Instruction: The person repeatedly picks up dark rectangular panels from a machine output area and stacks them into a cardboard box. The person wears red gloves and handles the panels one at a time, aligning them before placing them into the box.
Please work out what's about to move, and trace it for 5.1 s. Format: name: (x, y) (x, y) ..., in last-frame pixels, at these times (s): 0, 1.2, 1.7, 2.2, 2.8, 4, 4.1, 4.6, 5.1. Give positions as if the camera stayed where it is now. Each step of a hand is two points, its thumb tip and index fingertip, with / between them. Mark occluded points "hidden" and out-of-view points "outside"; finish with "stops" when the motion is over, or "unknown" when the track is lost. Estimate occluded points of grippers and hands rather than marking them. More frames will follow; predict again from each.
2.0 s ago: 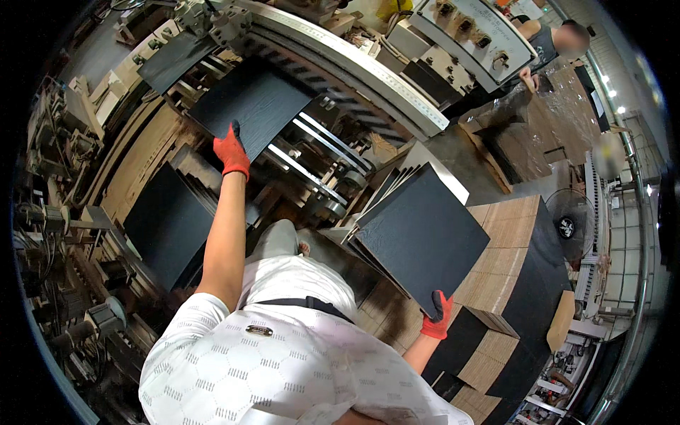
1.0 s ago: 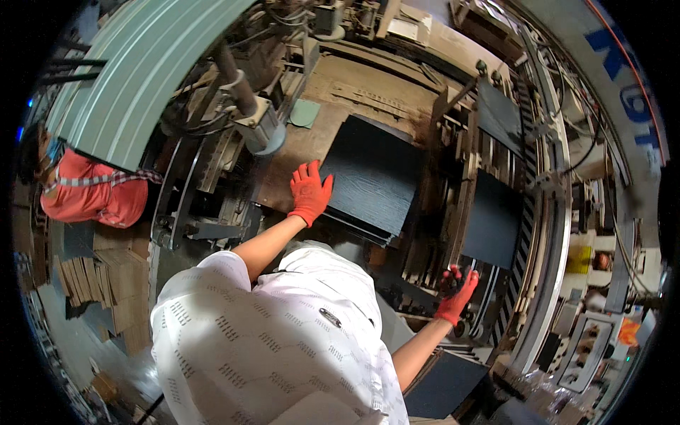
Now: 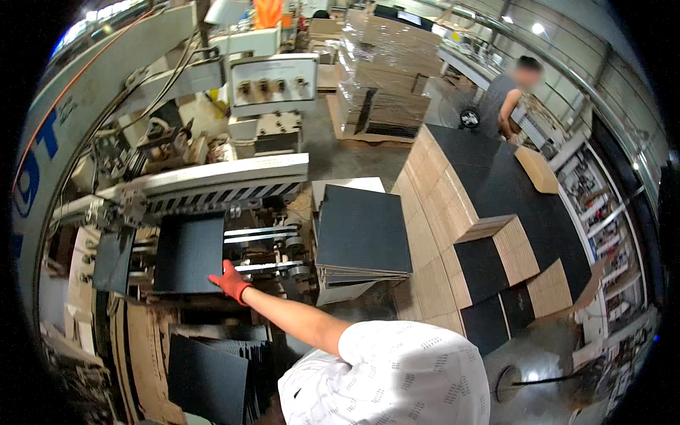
dark rectangular panel: (190, 253) (258, 286) (344, 242) (398, 244) (367, 225) hidden hidden hidden hidden
dark rectangular panel: (207, 382) (211, 381) (196, 266) (184, 259) (178, 262) hidden hidden hidden hidden
thick stack of dark panels: hidden hidden hidden hidden hidden (360, 226) (362, 221) (356, 218) (370, 236)
left hand: (230, 415)/(216, 420) (231, 424)/(216, 416) (202, 291)/(203, 298) (188, 284)/(193, 285) (192, 299)/(179, 287) (321, 260)/(317, 231) (325, 256)/(320, 229) (349, 179)/(347, 165) (359, 195)/(349, 198)
right hand: (205, 278)/(215, 268) (319, 314)/(308, 294) (411, 272)/(407, 265) (441, 283)/(442, 271) (398, 251)/(409, 258) (410, 243)/(410, 250) (412, 236)/(410, 244) (357, 246)/(354, 256) (374, 254)/(375, 262)

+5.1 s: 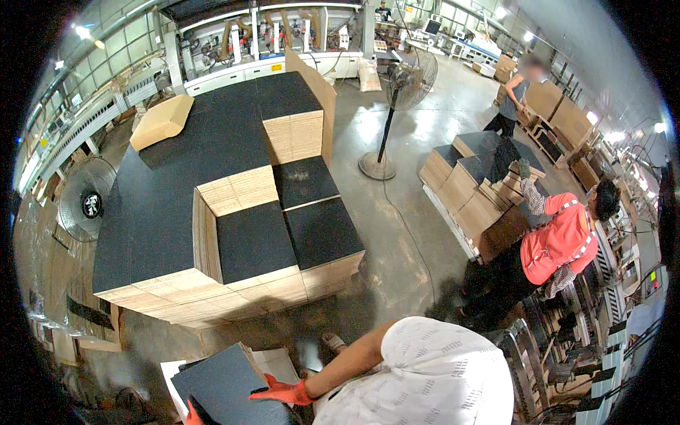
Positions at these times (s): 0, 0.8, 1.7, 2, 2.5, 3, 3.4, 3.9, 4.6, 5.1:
thick stack of dark panels: (232, 391) (197, 394) (200, 395) (195, 402) (201, 397) (194, 397) (202, 390) (221, 386) (294, 256) (276, 239)
left hand: (192, 405)/(195, 407) (201, 409)/(209, 413) outside/(167, 421) outside (212, 420)/(193, 412) (203, 424)/(191, 411) (192, 410)/(184, 401) (190, 415)/(173, 405) (226, 286)/(232, 281) (217, 261)/(223, 263)
right hand: (254, 397)/(257, 380) (189, 408)/(151, 364) (234, 357)/(214, 333) (264, 397)/(242, 356) (282, 361)/(274, 345) (246, 391)/(231, 348) (257, 400)/(217, 348) (260, 383)/(238, 339) (304, 257)/(297, 252) (290, 249)/(289, 252)

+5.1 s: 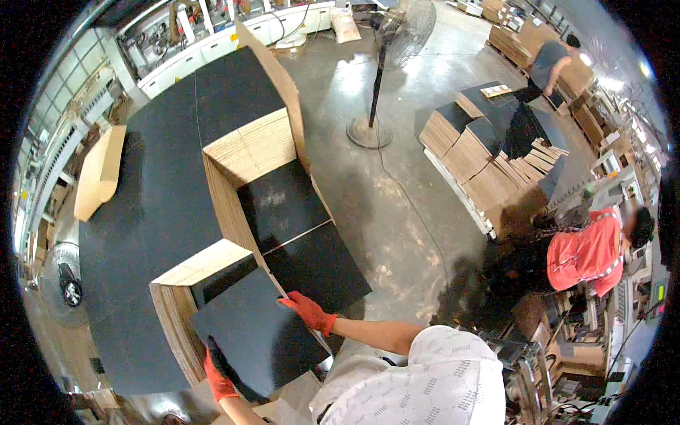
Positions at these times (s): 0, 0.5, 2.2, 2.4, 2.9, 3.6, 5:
thick stack of dark panels: (260, 333) (240, 337) (219, 363) (219, 363) (219, 363) (219, 363) hidden
thin stack of dark panels: outside outside outside outside outside outside (250, 326)
left hand: (205, 345)/(212, 337) (245, 389)/(248, 369) outside outside outside outside (237, 371)/(232, 366)
right hand: (282, 308)/(282, 303) (302, 285)/(293, 281) (298, 393)/(296, 395) outside outside outside (298, 287)/(294, 280)

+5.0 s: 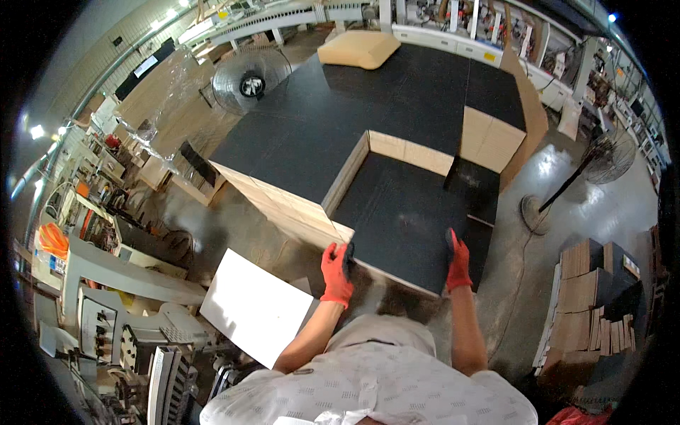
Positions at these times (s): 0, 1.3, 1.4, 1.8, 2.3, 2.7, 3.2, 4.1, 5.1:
dark rectangular panel: outside outside outside outside outside outside outside outside (270, 332)
dark rectangular panel: outside outside outside outside outside outside outside outside (222, 424)
thin stack of dark panels: (402, 225) (393, 189) stops
left hand: (348, 246)/(342, 242) (365, 330)/(357, 332) (359, 341)/(353, 344) (343, 394)/(338, 395) outside outside outside outside outside
right hand: (454, 234)/(447, 231) (297, 274)/(281, 259) (276, 286)/(263, 271) (307, 386)/(292, 388) outside outside (238, 418)/(234, 411) (227, 417)/(232, 419) (339, 314)/(326, 300)

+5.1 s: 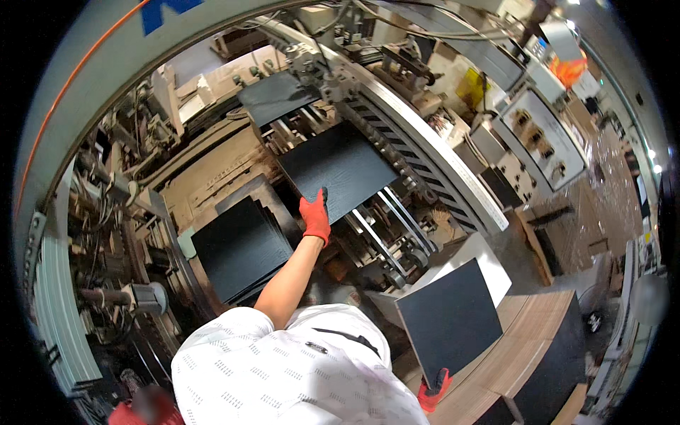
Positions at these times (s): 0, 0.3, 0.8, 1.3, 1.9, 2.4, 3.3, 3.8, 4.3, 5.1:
dark rectangular panel: (450, 322) (456, 327) (473, 312) (481, 305) hidden hidden hidden hidden hidden (461, 308)
dark rectangular panel: (338, 172) (342, 166) (322, 161) (326, 161) hidden hidden hidden (329, 160) (347, 160) (357, 221)
dark rectangular panel: (240, 248) (240, 248) (240, 248) (240, 248) (240, 248) (240, 248) (240, 248) (240, 248) (240, 248) (239, 281)
left hand: (320, 190)/(316, 191) (319, 182)/(317, 186) (291, 187)/(294, 170) (301, 193)/(301, 181) (318, 269)/(315, 271) (309, 292)/(308, 294) (222, 274)/(222, 279) (213, 273)/(214, 282) (217, 292)/(225, 299) (222, 308)/(223, 306)
right hand: (431, 378)/(446, 369) (426, 383)/(445, 370) (452, 338)/(465, 343) (453, 311)/(465, 308) (291, 276)/(285, 261) (263, 330)/(256, 320) (334, 217)/(338, 204) (337, 213)/(340, 200) (344, 207)/(344, 192) (389, 255)/(385, 253)

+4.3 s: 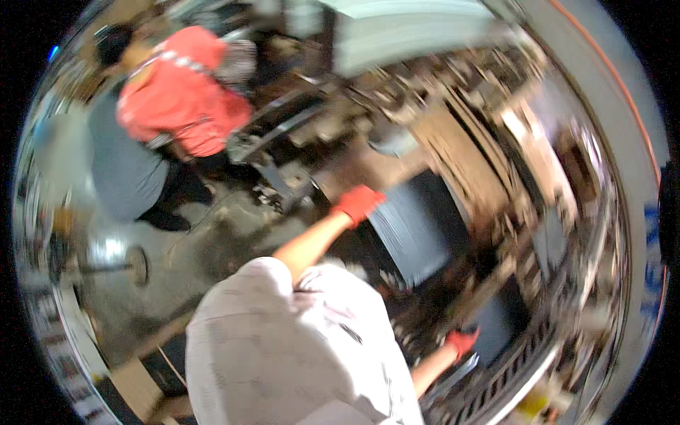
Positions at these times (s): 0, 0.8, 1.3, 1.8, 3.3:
dark rectangular panel: (497, 321) (458, 348) (405, 390) outside outside
dark rectangular panel: (421, 225) (403, 231) (482, 317) (492, 315) (495, 313)
left hand: (383, 199)/(372, 204) (370, 208)/(369, 205) (465, 298)/(462, 296) (479, 304)/(473, 300) (484, 311)/(470, 311)
right hand: (461, 324)/(473, 322) (429, 378)/(430, 373) (349, 406)/(361, 409) (286, 402)/(290, 417) outside

